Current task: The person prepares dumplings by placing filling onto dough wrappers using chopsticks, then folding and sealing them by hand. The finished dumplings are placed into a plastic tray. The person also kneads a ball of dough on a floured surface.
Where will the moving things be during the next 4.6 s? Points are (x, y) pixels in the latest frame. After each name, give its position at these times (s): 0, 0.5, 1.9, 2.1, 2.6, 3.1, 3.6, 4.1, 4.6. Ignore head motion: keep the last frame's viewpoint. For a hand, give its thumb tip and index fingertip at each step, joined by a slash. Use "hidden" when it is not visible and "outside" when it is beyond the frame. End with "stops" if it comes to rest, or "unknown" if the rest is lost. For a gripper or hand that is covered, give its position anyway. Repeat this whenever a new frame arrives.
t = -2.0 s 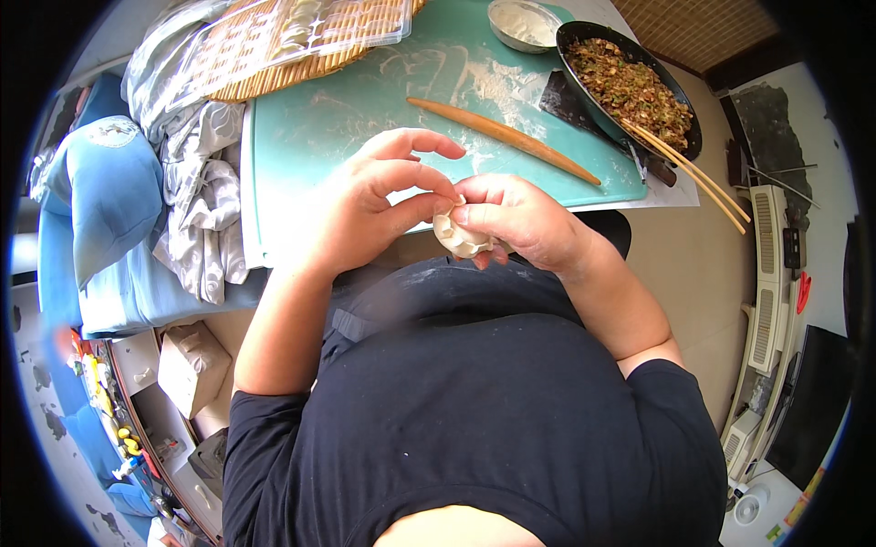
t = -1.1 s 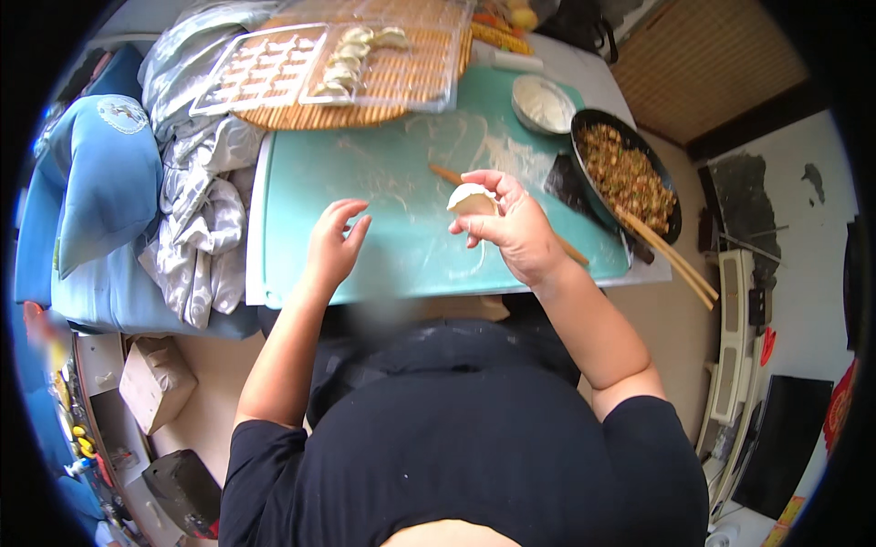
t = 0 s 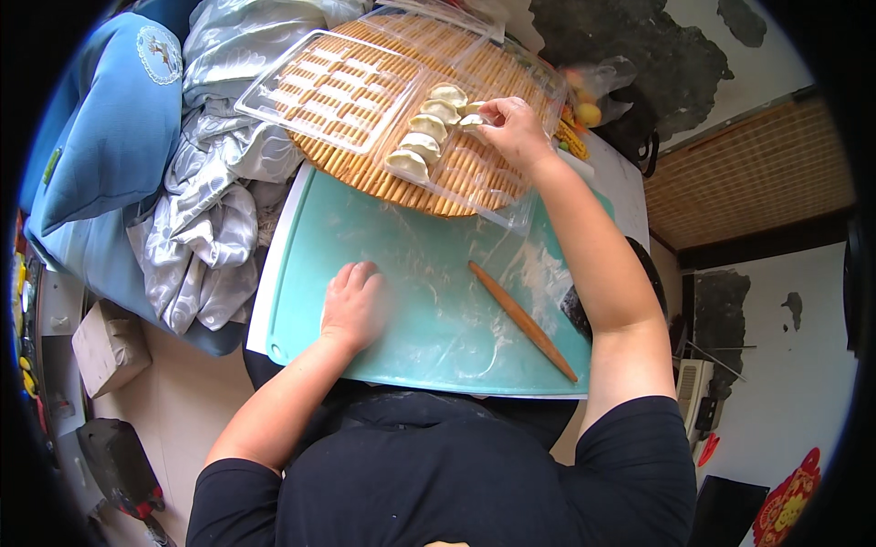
hand-folded dumpling: (474, 123) (477, 130) (477, 130) (477, 130) (477, 130) (477, 130) (477, 130) (481, 129) (472, 198)
clear plastic tray of dumplings: (463, 150) (463, 150) (463, 150) (463, 150) (463, 150) (463, 150) (463, 150) (473, 150) (466, 237)
empty clear compartment tray: (512, 98) (512, 98) (577, 77) (571, 83) (589, 99) (445, 20) (445, 20) (450, 2) (424, 33)
flat clear plastic lid: (333, 90) (333, 90) (333, 90) (333, 90) (333, 90) (333, 90) (333, 90) (334, 74) (259, 145)
round bamboo mat: (422, 112) (422, 112) (422, 112) (422, 112) (422, 112) (422, 112) (426, 110) (428, 101) (393, 157)
left hand: (381, 298)/(382, 283) (384, 297)/(383, 281) (363, 266)/(354, 246) (311, 149)/(302, 152) (302, 203)/(290, 196) (328, 242)/(313, 221) (329, 168)/(332, 159) (338, 156)/(344, 130) (271, 256)/(284, 196)
right hand: (479, 127)/(483, 112) (551, 173)/(550, 170) (592, 141)/(584, 142) (607, 165)/(600, 161) (606, 178)/(601, 175) (542, 98)/(534, 100) (534, 164)/(514, 161) (529, 165)/(524, 153) (544, 208)/(525, 186)

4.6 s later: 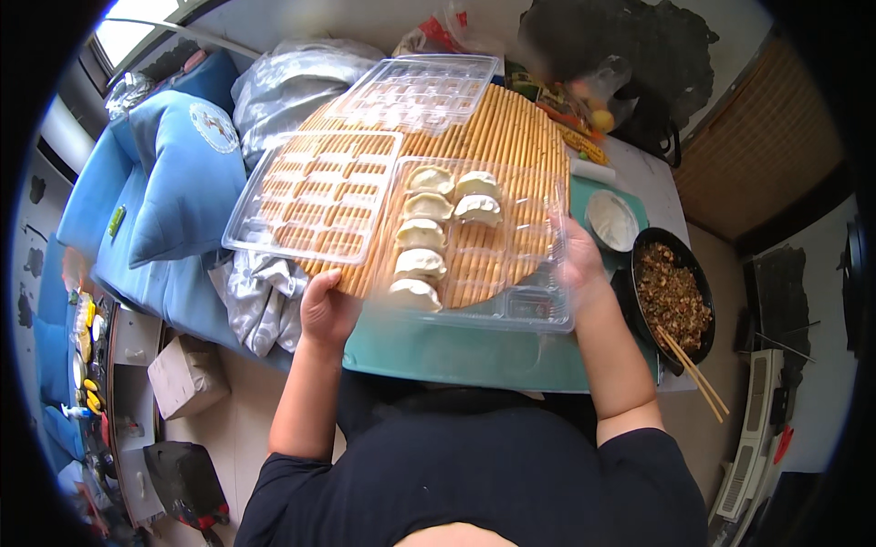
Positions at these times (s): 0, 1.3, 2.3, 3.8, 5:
hand-folded dumpling: (478, 211) (279, 245) (406, 168) (495, 161) (495, 161)
clear plastic tray of dumplings: (476, 241) (300, 279) (414, 201) (496, 180) (496, 180)
empty clear compartment tray: (418, 93) (212, 160) (328, 80) hidden (432, 84)
flat clear plastic lid: (318, 194) (169, 302) (258, 201) (370, 154) (370, 154)
round bamboo mat: (418, 191) (258, 243) (349, 172) (439, 145) (439, 145)
ball of dough: hidden (477, 160) (606, 171) hidden (497, 304)
wooden rolling pin: (564, 321) (564, 321) (564, 321) (564, 321) (599, 307)
left hand: (335, 271)/(342, 230) (202, 375)/(207, 341) (289, 271)/(296, 236) (511, 332)/(514, 311) (529, 278)/(514, 273)
right hand: (551, 211)/(535, 196) (483, 184)/(477, 138) (628, 161)/(613, 146) (526, 339)/(533, 311) (599, 324)/(609, 311)

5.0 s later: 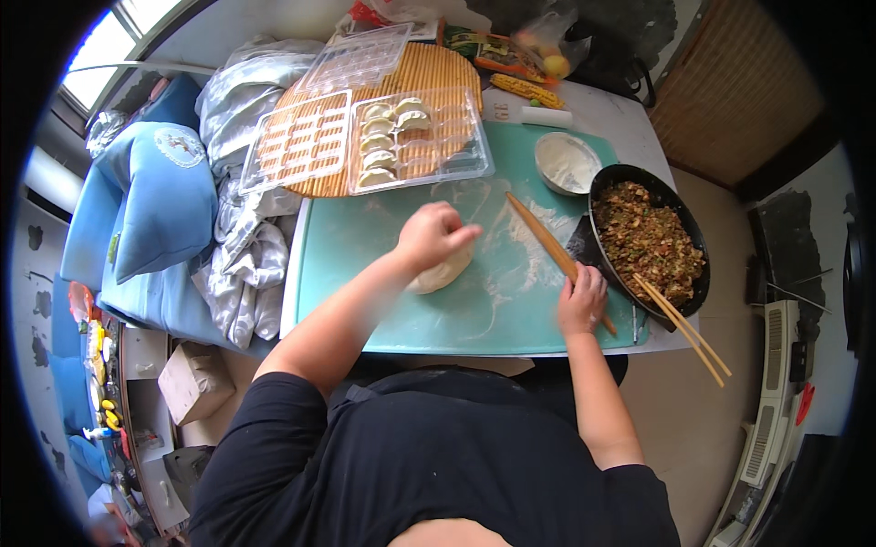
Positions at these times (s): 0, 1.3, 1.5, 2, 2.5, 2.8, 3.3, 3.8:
flat clear plastic lid: (298, 141) (298, 141) (298, 141) (269, 147) (286, 153) (296, 151) stops
ball of dough: (441, 268) (450, 233) (450, 233) (450, 233) (450, 233) (450, 233) (456, 227) (441, 306)
left hand: (469, 235)/(455, 234) (434, 222)/(432, 224) (360, 228)/(371, 234) (251, 175)/(255, 182) (275, 178)/(277, 187) (324, 192)/(331, 198) (459, 249)/(456, 216) (452, 256)/(448, 249)
right hand: (569, 279)/(579, 263) (572, 278)/(581, 263) (573, 278)/(582, 263) (573, 276)/(582, 261) (574, 277)/(583, 262) (577, 277)/(585, 261) (556, 282)/(558, 265) (449, 291)/(453, 269)

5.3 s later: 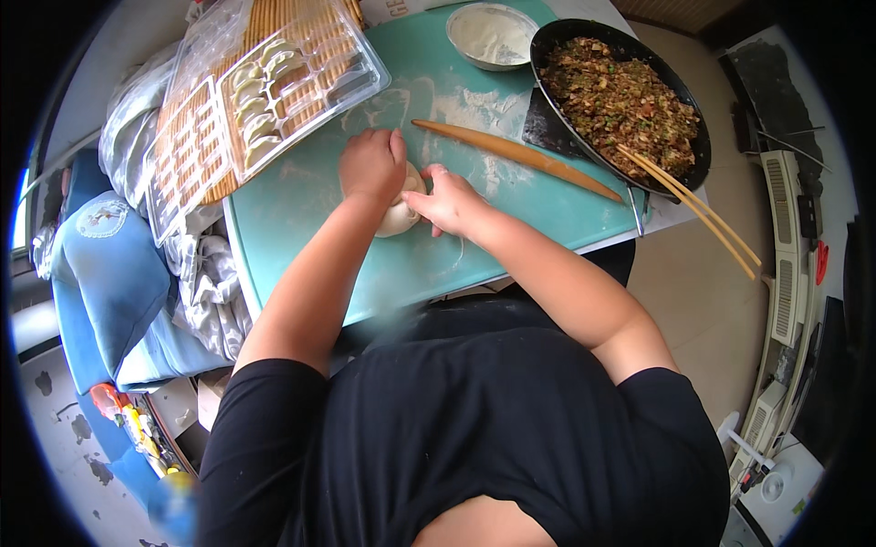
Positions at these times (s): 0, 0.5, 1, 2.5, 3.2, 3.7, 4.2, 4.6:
ball of dough: (393, 201) (406, 246) (395, 205) (409, 230) (372, 241) (390, 208) (368, 253) (378, 214)
left hand: (403, 134)/(395, 144) (400, 239)/(392, 223) (382, 154)/(382, 160) (391, 217)/(392, 208) (353, 183)/(367, 192) (387, 158)/(381, 161) (361, 212)/(355, 206) (373, 162)/(370, 169)
right hand: (410, 195)/(427, 177) (419, 243)/(409, 227) (409, 193)/(420, 184) (427, 238)/(420, 207) (393, 236)/(388, 210) (424, 212)/(441, 184) (379, 257)/(366, 228) (412, 211)/(422, 186)

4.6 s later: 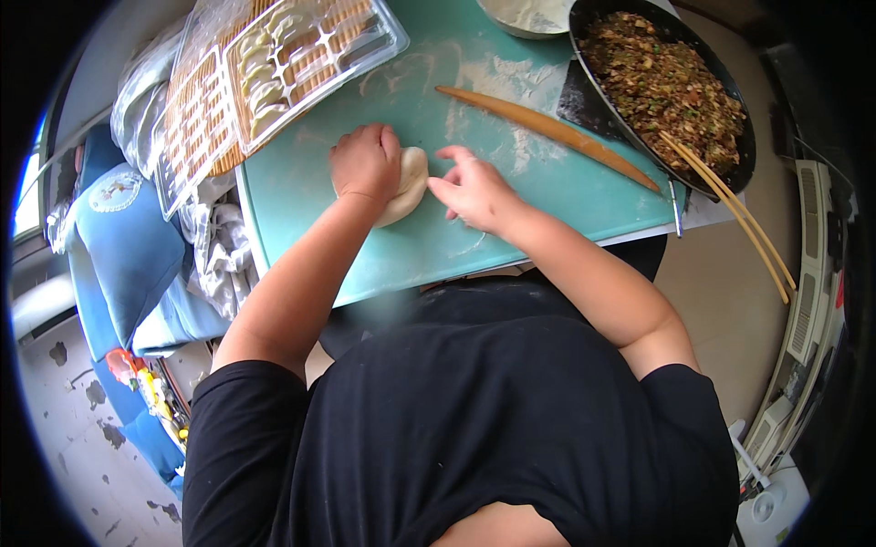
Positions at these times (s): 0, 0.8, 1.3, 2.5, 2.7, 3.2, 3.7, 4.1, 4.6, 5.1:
ball of dough: (394, 185) (385, 221) (384, 187) (389, 184) (387, 183) (372, 198) (393, 213) (410, 230) (403, 199) (413, 216)
left hand: (388, 130)/(385, 137) (369, 194)/(369, 189) (361, 148)/(364, 157) (361, 147)/(366, 151) (370, 145)/(371, 149) (377, 198)/(345, 179) (376, 208)/(367, 176) (393, 189)/(392, 187) (384, 127)/(393, 147) (398, 180)/(395, 179)
right hand: (428, 182)/(441, 155) (415, 217)/(399, 191) (472, 161)/(447, 149) (664, 50)/(674, 46) (647, 79)/(653, 56) (512, 197)/(519, 146) (437, 208)/(443, 158) (423, 233)/(423, 196) (417, 191)/(425, 165) (431, 202)/(440, 167)

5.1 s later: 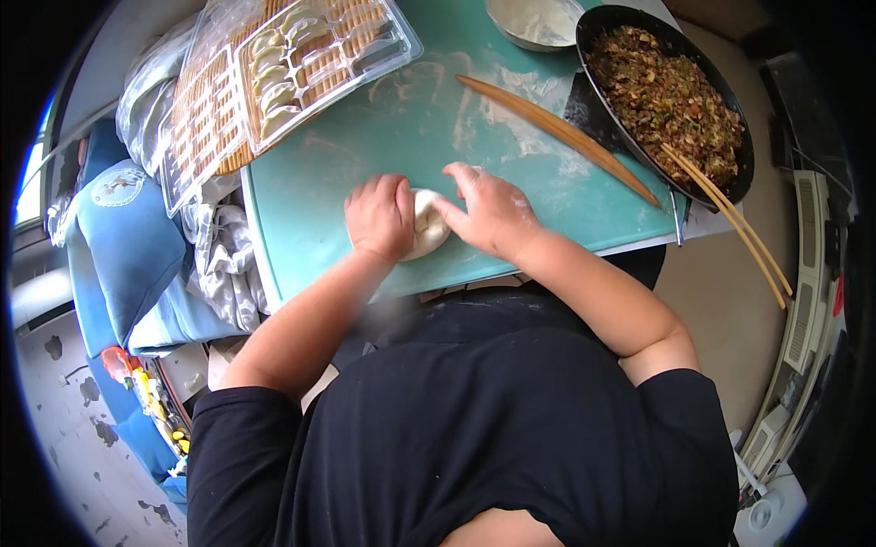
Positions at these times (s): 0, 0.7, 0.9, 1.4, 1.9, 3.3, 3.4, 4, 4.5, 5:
ball of dough: (419, 223) (406, 240) (409, 211) (400, 227) (409, 217) (388, 220) (385, 236) (392, 198) (397, 235) (397, 202)
left hand: (405, 187)/(401, 185) (390, 211)/(392, 209) (398, 156)/(394, 158) (365, 156)/(394, 170) (391, 170)/(393, 169) (366, 156)/(377, 166) (367, 194)/(372, 195) (383, 136)/(379, 144) (377, 210)/(379, 206) (379, 147)/(380, 156)
right hand: (438, 208)/(447, 174) (417, 246)/(407, 221) (437, 215)/(453, 178) (418, 216)/(412, 181) (443, 186)/(448, 163) (405, 223)/(402, 188) (398, 247)/(385, 221) (401, 205)/(422, 192) (408, 249)/(397, 213) (402, 209)/(421, 191)

